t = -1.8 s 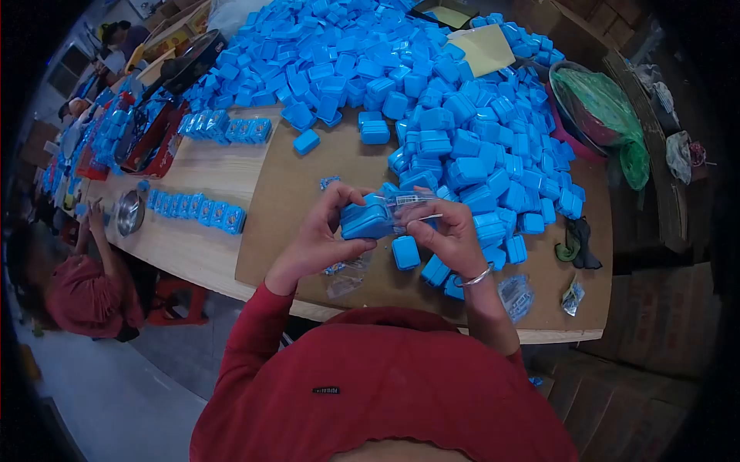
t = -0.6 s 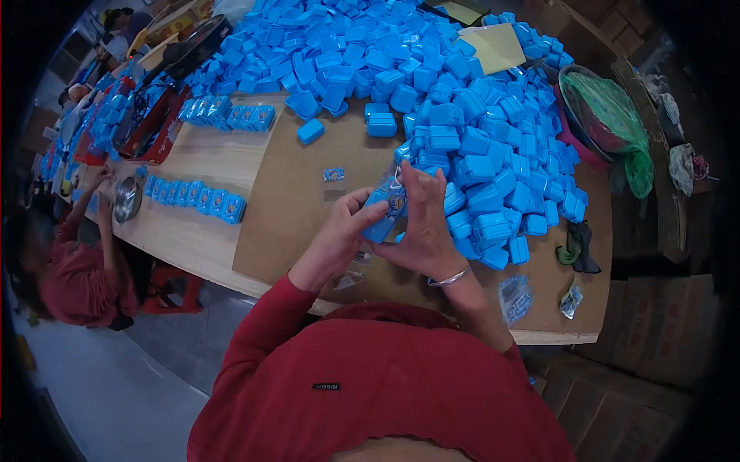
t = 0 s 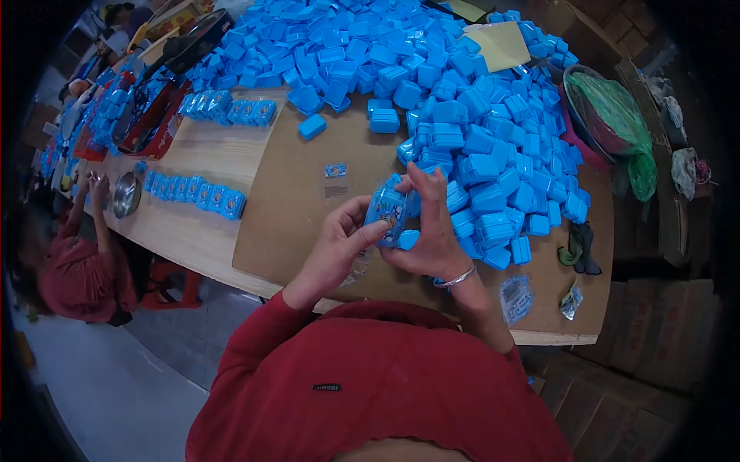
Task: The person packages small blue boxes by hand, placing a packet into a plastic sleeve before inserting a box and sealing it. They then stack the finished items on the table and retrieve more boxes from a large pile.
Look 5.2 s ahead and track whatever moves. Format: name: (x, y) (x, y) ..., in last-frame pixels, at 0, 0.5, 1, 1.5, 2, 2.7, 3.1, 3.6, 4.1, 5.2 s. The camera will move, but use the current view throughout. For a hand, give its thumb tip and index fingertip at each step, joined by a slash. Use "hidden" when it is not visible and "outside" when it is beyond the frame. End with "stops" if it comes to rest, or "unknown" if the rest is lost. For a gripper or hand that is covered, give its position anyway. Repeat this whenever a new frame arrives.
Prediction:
small blue plastic box: (387, 214) (317, 190) (245, 140) (231, 96) (236, 106) stops
clear printed plastic sleeve: (391, 208) (319, 186) (245, 137) (231, 94) (236, 104) stops
small blue plastic box: (385, 121) (385, 121) (385, 121) (385, 121) (385, 121) (385, 121) (386, 124) (335, 195) (334, 201) (348, 217)
clear printed plastic sleeve: (335, 179) (335, 179) (335, 179) (335, 179) (333, 174) (374, 204) (428, 199) (378, 216) (367, 238) (384, 202)
left hand: (382, 222)/(386, 200) (316, 193)/(316, 186) (248, 187)/(230, 176) (272, 213)/(250, 196) (333, 183)/(311, 162) (358, 191)/(355, 201) (390, 138)/(386, 114) (334, 209)/(327, 184) (349, 239)/(344, 241) (343, 226)/(338, 205)
right hand: (381, 246)/(408, 166) (346, 231)/(348, 169) (256, 158)/(253, 118) (237, 109)/(240, 79) (348, 174)/(346, 164) (380, 186)/(382, 190) (448, 191)/(449, 190) (394, 195)/(395, 192) (381, 225)/(387, 221) (388, 205)/(381, 204)

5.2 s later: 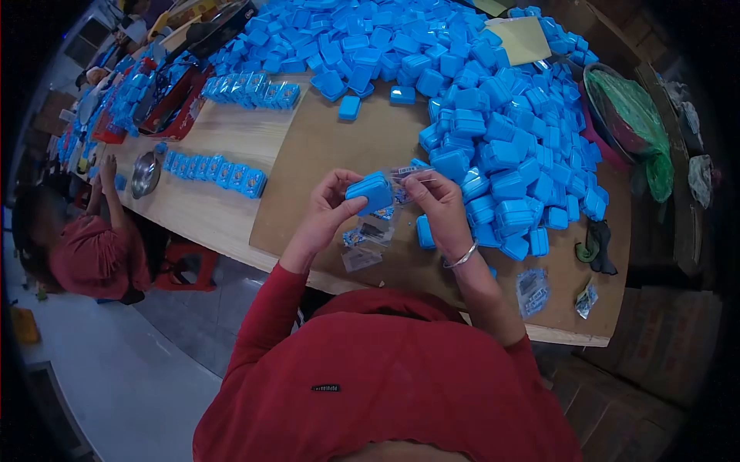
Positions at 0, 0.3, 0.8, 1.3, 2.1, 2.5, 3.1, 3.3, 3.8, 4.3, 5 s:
small blue plastic box: (369, 194) (373, 199) (380, 191) (387, 196) (276, 88) (288, 95) stops
clear printed plastic sleeve: (406, 181) (403, 190) (395, 180) (392, 191) (277, 85) (289, 93) stops
small blue plastic box: hidden hidden hidden hidden hidden hidden (358, 132) (334, 173) stops
clear printed plastic sleeve: hidden hidden hidden hidden hidden hidden (371, 206) (373, 216) (353, 199) (375, 185) (359, 189)
clear printed plastic sleeve: hidden hidden hidden hidden hidden hidden hidden hidden (351, 203) (366, 205) (366, 205)
clear printed plastic sleeve: hidden hidden hidden hidden hidden hidden hidden hidden (342, 203) (302, 210) (299, 211)
left hand: (364, 202)/(360, 181) (368, 209)/(365, 185) (366, 196)/(364, 184) (380, 201)/(379, 185) (298, 194)/(292, 182) (337, 163)/(331, 151) (352, 127)/(348, 132) (328, 180)/(320, 170) (343, 211)/(336, 216) (306, 211)/(290, 189) (345, 196)/(344, 200)
right hand: (410, 182)/(403, 182) (401, 190)/(398, 191) (379, 216)/(417, 150) (379, 222)/(413, 152) (273, 100)/(274, 68) (299, 84)/(294, 56) (385, 211)/(387, 199) (385, 206)/(389, 197) (362, 198)/(369, 196) (382, 184)/(378, 177) (364, 186)/(360, 184)

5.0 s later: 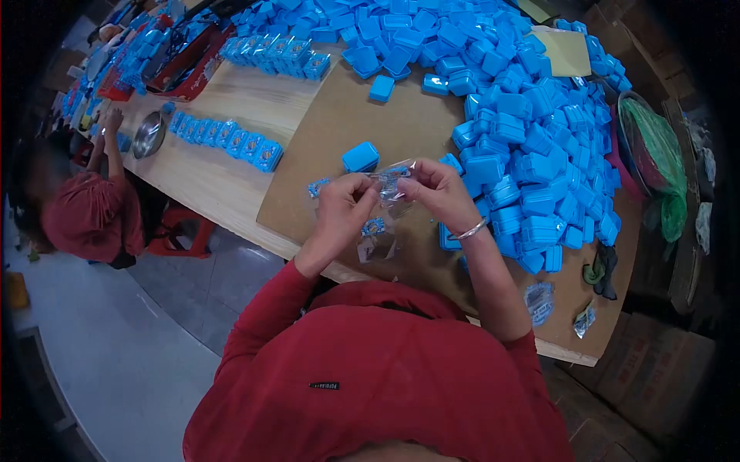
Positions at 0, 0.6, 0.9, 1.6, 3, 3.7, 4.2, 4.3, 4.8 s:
small blue plastic box: (361, 158) (360, 161) (366, 170) (374, 165) (340, 143) (310, 55) stops
clear printed plastic sleeve: (392, 181) (394, 161) (402, 161) (402, 158) (342, 138) (310, 52) stops
left hand: (375, 187)/(372, 190) (354, 165)/(346, 156) (360, 179)/(353, 162) (367, 173)/(358, 151) (325, 142)/(341, 142) (287, 123)/(286, 118) (371, 147)/(359, 129) (384, 175)/(376, 158) (380, 198)/(372, 163)
right hand: (401, 180)/(395, 176) (393, 170)/(394, 158) (401, 159)/(393, 154) (390, 180)/(412, 137) (339, 165)/(342, 101) (315, 71)/(326, 30) (365, 73)/(354, 53) (377, 93)/(368, 73) (396, 184)/(395, 175)

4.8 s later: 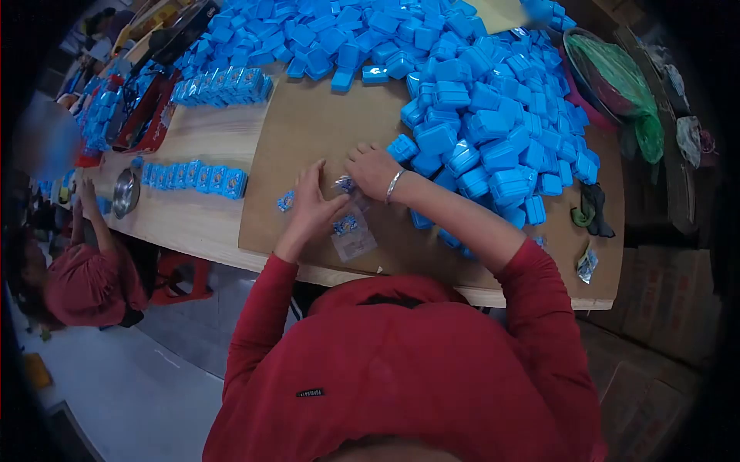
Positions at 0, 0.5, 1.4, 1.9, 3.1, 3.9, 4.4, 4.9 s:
small blue plastic box: (375, 75) (375, 75) (375, 75) (377, 85) (374, 184) (384, 194) (399, 202) (411, 215)
clear printed plastic sleeve: (348, 188) (344, 186) (424, 202) (402, 206) (423, 210) (416, 202) (435, 189) (436, 199)
left hand: (343, 195)/(327, 164) (355, 188)/(356, 177) (404, 88)/(394, 65) (387, 95)/(383, 74) (409, 224)/(407, 220) (377, 196)/(361, 189) (397, 209)/(379, 191) (409, 232)/(398, 200)
right hand: (357, 178)/(354, 170) (366, 185)/(367, 170) (458, 217)/(458, 211) (434, 211)/(428, 206) (430, 217)/(431, 211) (422, 213)/(418, 204) (438, 196)/(427, 183) (436, 205)/(431, 200)

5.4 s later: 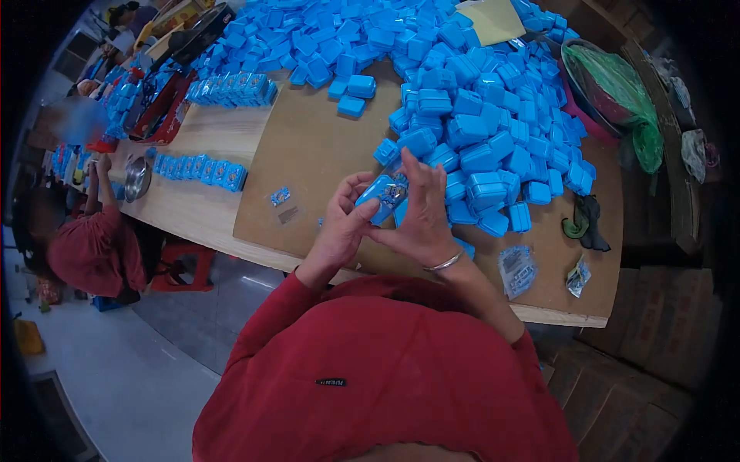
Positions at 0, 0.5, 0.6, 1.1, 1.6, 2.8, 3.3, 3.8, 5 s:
small blue plastic box: (380, 198) (381, 198) (370, 195) (202, 126) (189, 102) hidden hidden hidden hidden
clear printed plastic sleeve: (392, 191) (386, 194) (376, 192) (204, 123) (190, 99) hidden hidden hidden hidden
small blue plastic box: (361, 87) (361, 87) (361, 87) (361, 87) (361, 87) (361, 87) (361, 87) (361, 87) (333, 207)
clear printed plastic sleeve: (339, 234) (339, 234) (339, 234) (339, 234) (339, 229) (353, 195) (348, 184) (387, 187) (386, 215)
left hand: (377, 202)/(372, 175) (378, 206)/(372, 178) (370, 208)/(365, 182) (199, 125)/(202, 128) (186, 105)/(185, 111) (269, 108)/(276, 85) (336, 174)/(328, 179) (364, 175)/(365, 178) (352, 205)/(348, 187)
right hand: (370, 225)/(407, 149) (376, 221)/(406, 150) (368, 218)/(393, 149) (337, 197)/(337, 150) (323, 196)/(313, 173) (339, 184)/(343, 179) (365, 165)/(368, 167) (400, 179)/(408, 183) (400, 210)/(401, 208)

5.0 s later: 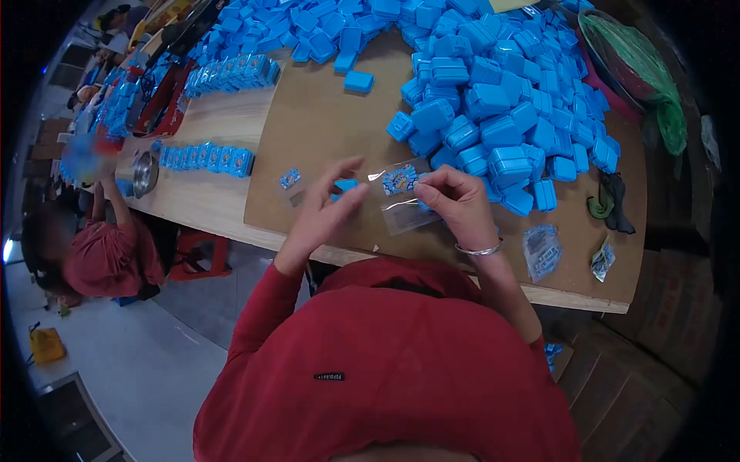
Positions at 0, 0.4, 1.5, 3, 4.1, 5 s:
small blue plastic box: (345, 188) (336, 196) (354, 211) (352, 210) (356, 211) (360, 209)
clear printed plastic sleeve: (402, 194) (385, 213) (396, 198) (393, 200) (396, 198) (397, 194)
left hand: (365, 186)/(359, 167) (365, 222)/(365, 223) (353, 207)/(351, 190) (365, 232)/(344, 168) (373, 236)/(353, 166) (375, 236)/(350, 159)
right hand: (417, 190)/(418, 188) (400, 216)/(401, 214) (393, 206)/(391, 195) (393, 221)/(384, 201) (392, 221)/(392, 211) (392, 222)/(391, 206)

